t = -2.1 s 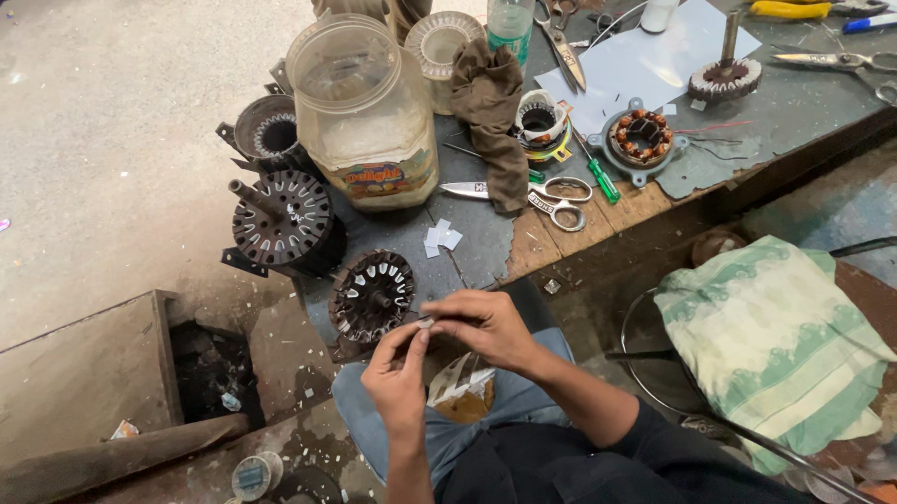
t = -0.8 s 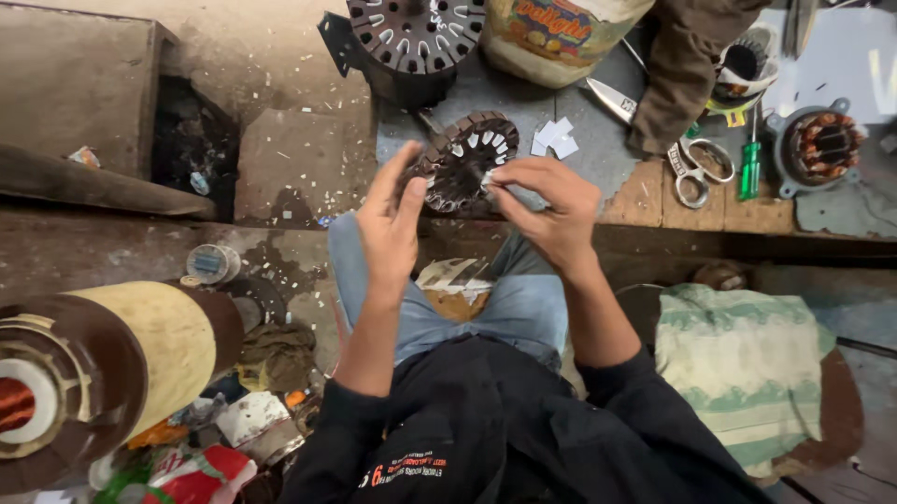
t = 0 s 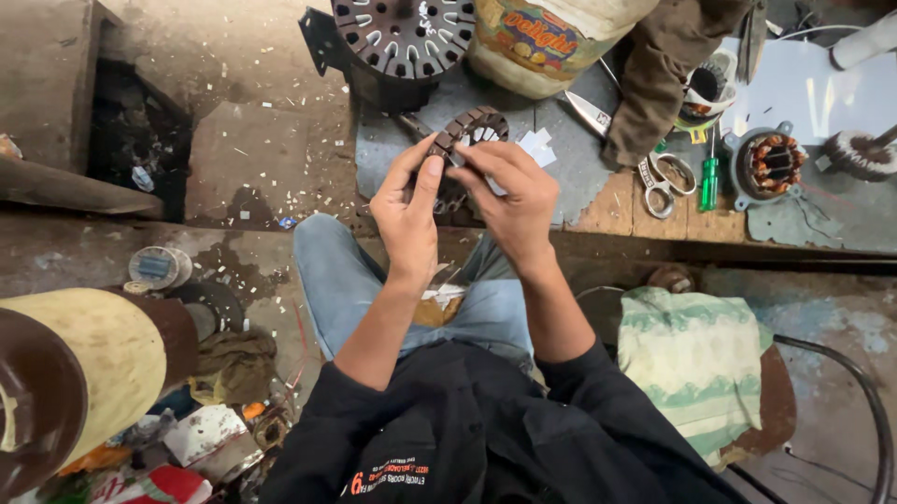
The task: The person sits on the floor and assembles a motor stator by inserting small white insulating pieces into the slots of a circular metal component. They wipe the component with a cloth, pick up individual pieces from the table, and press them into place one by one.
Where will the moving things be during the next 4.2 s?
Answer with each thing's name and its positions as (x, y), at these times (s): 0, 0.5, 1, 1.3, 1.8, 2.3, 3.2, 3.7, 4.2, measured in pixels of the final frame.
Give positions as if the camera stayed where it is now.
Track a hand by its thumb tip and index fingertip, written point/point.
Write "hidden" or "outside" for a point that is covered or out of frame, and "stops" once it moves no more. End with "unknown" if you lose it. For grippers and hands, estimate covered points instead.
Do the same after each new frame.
round slotted metal stator with shaft: (465, 157) (470, 163) (471, 166) (483, 160) (484, 160) (509, 170) (522, 172) (522, 172) (486, 169)
small white insulating piece: hidden hidden hidden hidden (593, 138) (564, 166) (496, 199) (491, 197) (495, 172)
left hand: (434, 162)/(435, 139) (438, 170)/(435, 145) (453, 161)/(441, 134) (467, 154)/(450, 129) (472, 148)/(452, 122) (500, 167)/(480, 138) (487, 201)/(486, 192) (472, 195)/(471, 181) (439, 178)/(435, 151)
right hand: (458, 169)/(468, 147) (462, 169)/(472, 157) (593, 139)/(597, 125) (542, 155)/(560, 125) (581, 141)/(600, 118) (562, 178)/(571, 158) (512, 209)/(513, 190) (517, 220)/(525, 197) (501, 183)/(511, 167)

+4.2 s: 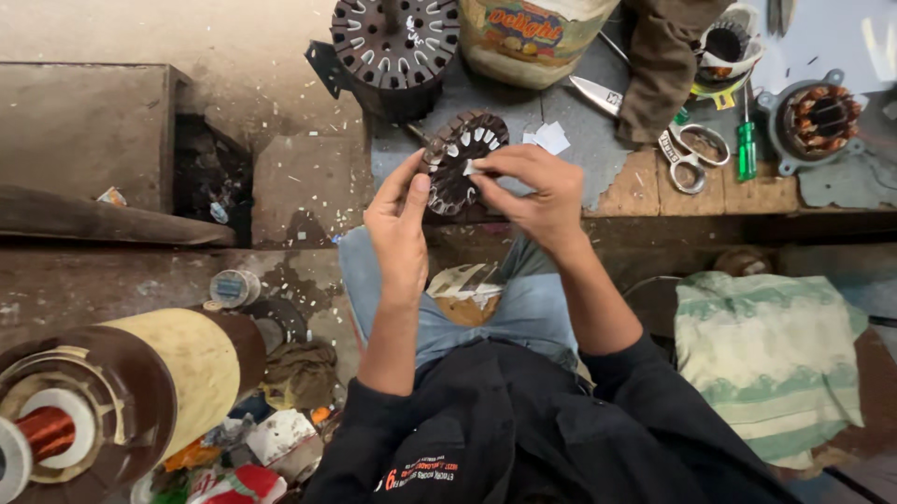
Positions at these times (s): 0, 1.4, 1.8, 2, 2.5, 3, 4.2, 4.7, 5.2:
small white insulating piece: (471, 167) (447, 161) hidden hidden hidden hidden hidden hidden hidden
small white insulating piece: hidden hidden hidden hidden (556, 142) (571, 152) (477, 206) (455, 212) (455, 168)
left hand: (423, 179)/(420, 155) (430, 173)/(428, 152) (440, 169)/(429, 144) (439, 158)/(426, 140) (446, 160)/(424, 138) (464, 184)/(434, 167) (472, 206)/(467, 202) (445, 212)/(443, 202) (423, 176)/(424, 154)
right hand: (479, 176)/(484, 159) (456, 167)/(461, 154) (495, 150)/(500, 137) (575, 132)/(581, 120) (550, 155)/(563, 134) (580, 146)/(575, 137) (494, 209)/(489, 192) (476, 219)/(474, 200) (464, 178)/(463, 162)

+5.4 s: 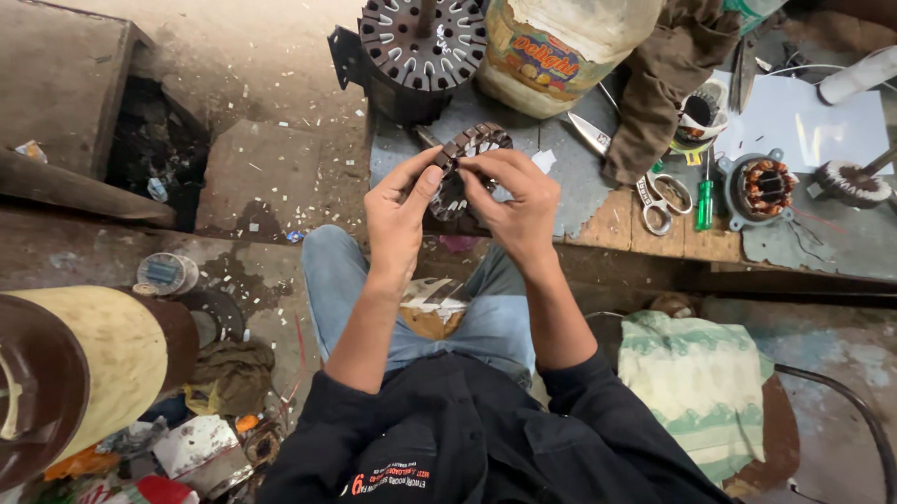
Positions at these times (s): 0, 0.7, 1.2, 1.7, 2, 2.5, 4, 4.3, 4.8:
round slotted metal stator with shaft: (469, 172) (470, 168) (465, 164) (460, 168) (461, 171) (464, 168) (503, 166) stops
small white insulating piece: hidden hidden hidden (545, 162) (544, 162) (551, 158) (505, 194) (499, 195) (484, 201)
left hand: (436, 171)/(439, 150) (439, 168)/(442, 148) (449, 168)/(439, 139) (451, 161)/(433, 139) (453, 166)/(434, 141) (457, 156)/(437, 134) (489, 201)/(493, 184) (492, 201)/(495, 189) (474, 206)/(473, 196)
right hand: (467, 173)/(470, 158) (471, 171)/(478, 160) (508, 155)/(514, 142) (558, 164)/(549, 146) (558, 163)/(547, 145) (559, 164)/(553, 145) (521, 210)/(525, 189) (519, 214)/(521, 195) (518, 229)/(516, 207)

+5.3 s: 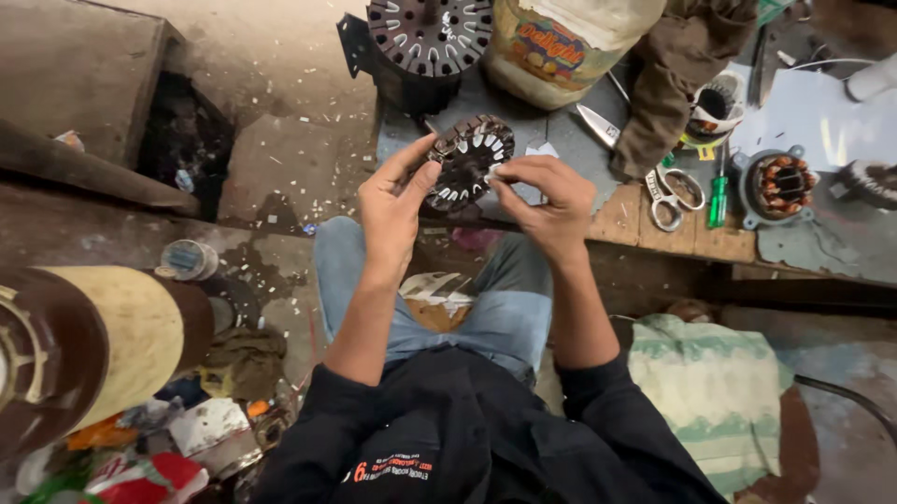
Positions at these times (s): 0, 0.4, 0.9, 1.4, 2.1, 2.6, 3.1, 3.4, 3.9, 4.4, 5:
small white insulating piece: (493, 172) (450, 156) (452, 149) (450, 156) hidden hidden hidden hidden hidden hidden hidden
small white insulating piece: hidden hidden hidden hidden (544, 157) (535, 157) (567, 166) (534, 172) (474, 226) (456, 236) (445, 166)
left hand: (437, 167)/(432, 138) (438, 161)/(436, 139) (438, 158)/(438, 137) (437, 162)/(434, 140) (444, 155)/(437, 134) (450, 162)/(432, 136) (447, 154)/(428, 132) (460, 170)/(422, 129) (468, 232)/(464, 223) (454, 237)/(447, 234) (422, 167)/(424, 148)
right hand: (495, 184)/(503, 169) (462, 165)/(464, 150) (458, 166)/(465, 143) (459, 162)/(465, 150) (564, 152)/(567, 141) (532, 170)/(543, 150) (569, 170)/(575, 158) (532, 190)/(538, 171) (485, 235)/(484, 220) (469, 250)/(462, 229) (455, 176)/(459, 162)

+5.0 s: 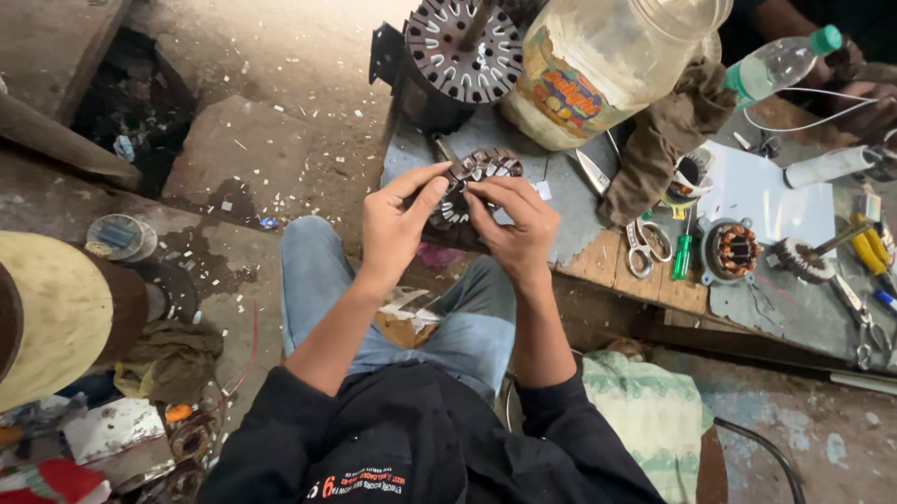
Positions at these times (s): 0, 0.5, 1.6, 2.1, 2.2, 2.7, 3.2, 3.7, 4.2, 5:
small white insulating piece: (530, 191) (530, 191) (530, 191) (530, 191) (530, 191) (529, 196) (540, 198) (504, 244) (459, 266) (477, 210)
small white insulating piece: (542, 189) (542, 189) hidden (540, 182) (544, 183) (568, 187) stops
left hand: (442, 182)/(445, 162) (453, 176)/(459, 160) (458, 180)/(453, 155) (465, 177)/(456, 152) (461, 178)/(454, 152) (463, 186)/(450, 159) (474, 181)/(459, 151) (500, 247)/(498, 238) (456, 265)/(455, 257) (414, 201)/(409, 179)
right hand: (473, 196)/(481, 184) (475, 184)/(484, 174) (519, 181)/(524, 170) (567, 203)/(570, 178) (576, 200)/(581, 176) (526, 208)/(536, 187) (533, 205)/(549, 191) (513, 255)/(521, 234) (473, 269)/(474, 254) (476, 222)/(487, 207)

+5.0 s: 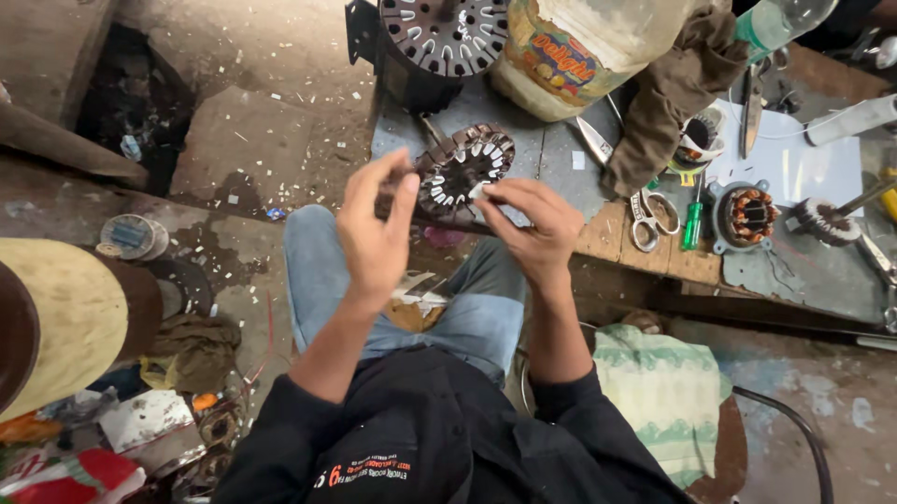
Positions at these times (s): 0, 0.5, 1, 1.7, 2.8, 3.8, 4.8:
round slotted metal stator with shaft: (465, 172) (471, 162) (470, 155) (471, 154) (468, 152) (502, 220) (510, 248)
small white insulating piece: (479, 190) (465, 154) (469, 152) (466, 146) (458, 149) hidden hidden
left hand: (415, 186)/(409, 164) (444, 157)/(451, 140) (447, 147)/(453, 131) (446, 148)/(449, 132) (438, 146)/(442, 130) (490, 236)/(501, 208) (475, 195)/(575, 248)
right hand: (479, 202)/(489, 186) (473, 165)/(479, 151) (476, 160)/(488, 145) (473, 156)/(483, 145) (469, 163)/(472, 146) (557, 177)/(570, 128) (566, 200)/(580, 171)

